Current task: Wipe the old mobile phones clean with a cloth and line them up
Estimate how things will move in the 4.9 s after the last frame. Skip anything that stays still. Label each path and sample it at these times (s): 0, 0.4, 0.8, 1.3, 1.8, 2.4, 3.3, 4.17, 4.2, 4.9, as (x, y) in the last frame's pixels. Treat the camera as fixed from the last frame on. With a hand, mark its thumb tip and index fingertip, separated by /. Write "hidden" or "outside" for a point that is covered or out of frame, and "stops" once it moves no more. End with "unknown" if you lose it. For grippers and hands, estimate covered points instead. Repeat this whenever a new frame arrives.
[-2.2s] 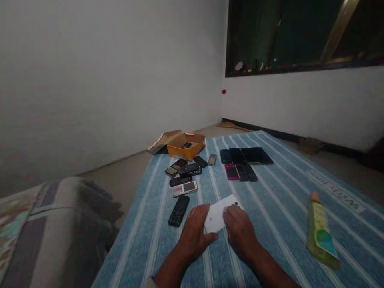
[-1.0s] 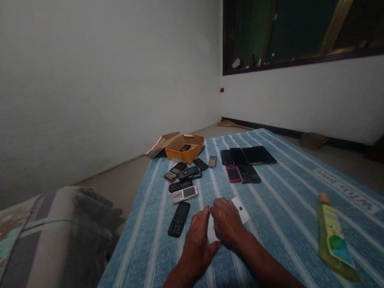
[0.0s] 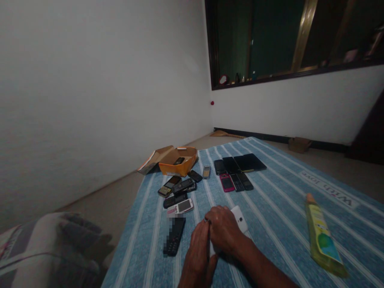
white-backed smartphone with black screen: (228, 231) (225, 229) (225, 228) (225, 229) (226, 227) (229, 227) (235, 226) (234, 228) (234, 228) (231, 230)
left hand: (209, 251)/(206, 226) (208, 249)/(205, 224) (208, 249)/(205, 223) (209, 248)/(207, 223) (214, 246)/(210, 218) (220, 245)/(215, 225) (228, 249)/(223, 220) (226, 249)/(222, 223) (226, 249)/(222, 223) (228, 250)/(216, 226)
right hand: (210, 222)/(207, 225) (206, 222)/(200, 219) (207, 222)/(199, 217) (208, 225)/(202, 227) (209, 224)/(203, 221) (211, 224)/(207, 223) (222, 224)/(214, 223) (220, 226)/(211, 222) (220, 226)/(212, 223) (229, 224)/(227, 226)

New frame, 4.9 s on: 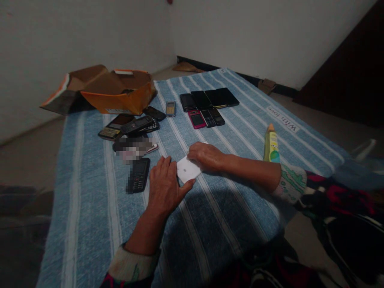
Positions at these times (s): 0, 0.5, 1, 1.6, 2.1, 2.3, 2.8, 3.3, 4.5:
white-backed smartphone with black screen: (196, 164) (197, 162) (197, 162) (196, 163) (193, 164) (195, 164) (192, 166) (193, 166) (188, 159)
small whitish wiping cloth: (188, 155) (184, 168) (177, 167) (186, 162) (191, 156) (183, 162) (190, 156) (189, 157) (186, 155)
left hand: (192, 179)/(180, 163) (192, 180)/(178, 165) (193, 181)/(177, 164) (194, 182)/(178, 167) (191, 183)/(177, 168) (189, 184)/(176, 168) (189, 186)/(177, 169) (188, 185)/(178, 164) (177, 172)/(174, 171)
right hand: (194, 160)/(192, 162) (193, 177)/(191, 178) (182, 173)/(184, 174) (194, 168)/(189, 170) (197, 163)/(192, 165) (189, 171)/(183, 173) (194, 161)/(189, 164) (198, 164)/(188, 164) (198, 162)/(183, 162)

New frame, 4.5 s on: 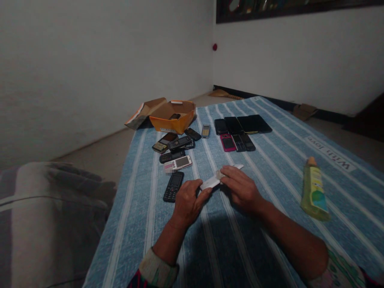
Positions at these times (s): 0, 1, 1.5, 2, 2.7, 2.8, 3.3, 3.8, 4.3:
white-backed smartphone with black screen: (220, 178) (215, 169) (215, 170) (214, 172) (212, 174) (211, 173) (208, 178) (211, 184) (213, 186)
small whitish wiping cloth: (220, 174) (215, 166) (207, 173) (231, 159) (228, 163) (227, 164) (223, 163) (213, 171) (202, 187)
left hand: (208, 189)/(205, 186) (199, 176)/(204, 182) (199, 177)/(205, 176) (199, 178)/(204, 181) (198, 178)/(204, 182) (198, 178)/(204, 181) (193, 176)/(195, 189) (196, 186)/(199, 197) (199, 194)/(200, 201)
right hand: (230, 183)/(217, 181) (223, 173)/(211, 169) (215, 177)/(204, 175) (235, 160)/(229, 158) (228, 162)/(226, 160) (227, 162)/(225, 161) (224, 165)/(220, 163) (221, 177)/(209, 173) (212, 189)/(199, 192)

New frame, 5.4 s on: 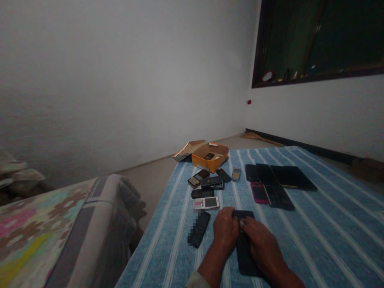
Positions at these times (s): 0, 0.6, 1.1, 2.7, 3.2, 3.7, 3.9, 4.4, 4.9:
small whitish wiping cloth: (242, 223) (236, 215) (237, 216) (245, 233) (245, 236) (234, 213) (238, 223) (239, 218) (238, 219)
right hand: (254, 235)/(240, 227) (245, 223)/(233, 221) (247, 228)/(233, 219) (257, 245)/(239, 236) (253, 249)/(240, 242) (241, 222)/(232, 221) (243, 238)/(231, 232) (249, 232)/(235, 223) (249, 233)/(234, 224)

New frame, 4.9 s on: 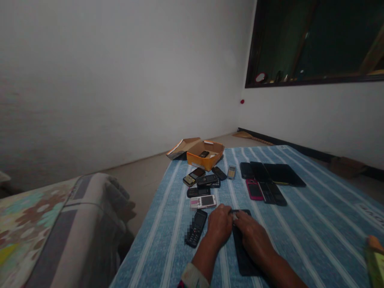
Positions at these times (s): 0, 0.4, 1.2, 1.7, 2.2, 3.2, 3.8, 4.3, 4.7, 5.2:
small whitish wiping cloth: (235, 217) (246, 241) (233, 213) (237, 210) (236, 212) (240, 212) (238, 215) (236, 218) (236, 212) (237, 208)
right hand: (245, 230)/(231, 221) (258, 259)/(241, 248) (241, 225)/(229, 216) (244, 217)/(234, 211) (242, 219)/(234, 216) (245, 220)/(236, 214) (247, 230)/(234, 218) (246, 233)/(231, 220) (243, 223)/(231, 214) (247, 219)/(235, 211)

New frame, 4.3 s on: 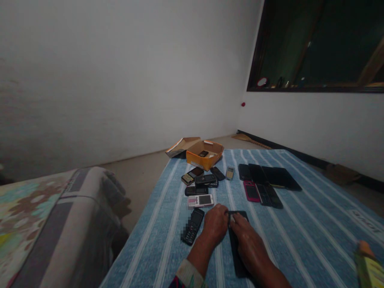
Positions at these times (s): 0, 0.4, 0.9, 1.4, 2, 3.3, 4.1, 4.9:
small whitish wiping cloth: (232, 218) (232, 212) (234, 208) (230, 211) (235, 216) (234, 214) (231, 213) (230, 213)
right hand: (242, 234)/(228, 220) (239, 223)/(227, 215) (243, 220)/(231, 212) (238, 221)/(227, 214) (241, 227)/(230, 217) (241, 227)/(231, 215) (237, 223)/(226, 217) (234, 222)/(225, 215)

